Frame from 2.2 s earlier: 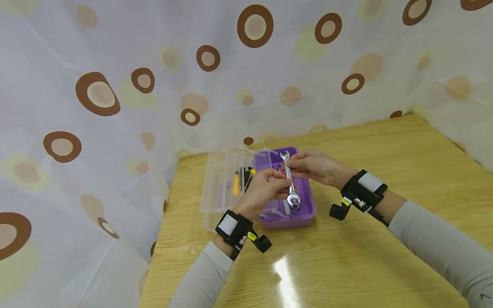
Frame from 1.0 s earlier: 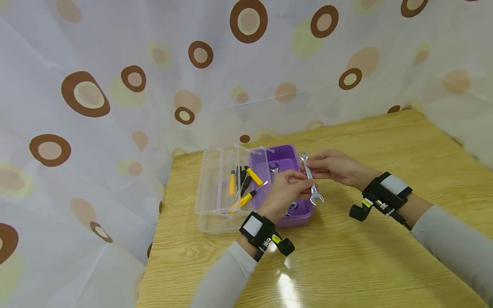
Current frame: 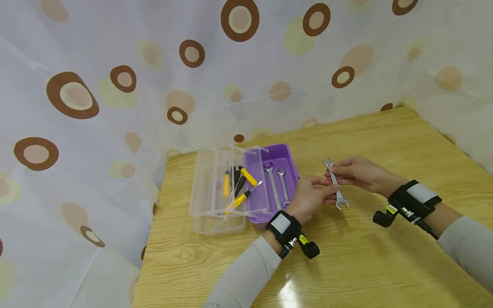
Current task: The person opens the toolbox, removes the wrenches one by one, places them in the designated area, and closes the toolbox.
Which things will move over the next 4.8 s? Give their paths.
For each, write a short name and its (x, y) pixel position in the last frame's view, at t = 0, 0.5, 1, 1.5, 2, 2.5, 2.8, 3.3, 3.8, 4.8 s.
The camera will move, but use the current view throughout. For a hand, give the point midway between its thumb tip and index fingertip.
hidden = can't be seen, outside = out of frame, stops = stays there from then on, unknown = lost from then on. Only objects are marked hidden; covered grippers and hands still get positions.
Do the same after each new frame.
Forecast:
medium silver open-end wrench: (335, 183) (350, 186) (359, 185) (369, 189) (376, 195) (381, 197) (383, 196) stops
left hand: (340, 185) (355, 188) (364, 189) (373, 191) (381, 196) (387, 198) (389, 199) (390, 201) (385, 199) (374, 178)
right hand: (331, 170) (342, 172) (351, 173) (362, 175) (372, 182) (378, 187) (381, 185) (385, 185) (382, 189) (378, 165)

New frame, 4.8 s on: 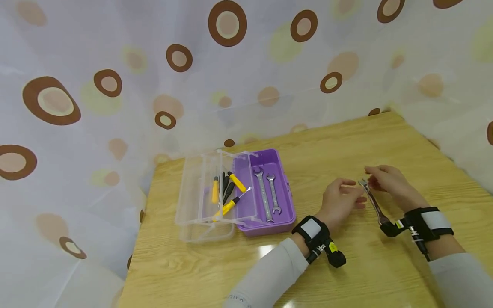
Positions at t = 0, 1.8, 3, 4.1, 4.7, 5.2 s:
short silver open-end wrench: (274, 194) hidden hidden (270, 190) (262, 189) (259, 194)
left hand: (361, 183) (280, 181) (283, 185) (277, 190) (273, 186) (269, 193)

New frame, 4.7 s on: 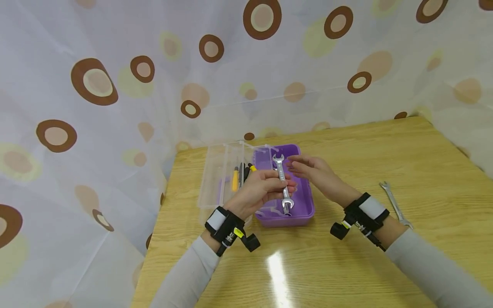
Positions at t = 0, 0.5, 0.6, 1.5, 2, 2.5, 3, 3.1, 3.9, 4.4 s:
short silver open-end wrench: (283, 182) (280, 187) (279, 189) (277, 190) (278, 190) (290, 188) (312, 185) (316, 184) (334, 185) hidden
left hand: (295, 180) (290, 187) (288, 189) (287, 189) (287, 190) (299, 188) (320, 186) (324, 186) (343, 187) unknown
right hand: (294, 161) (281, 174) (279, 175) (278, 175) (278, 176) (289, 174) (308, 170) (312, 170) (330, 171) unknown

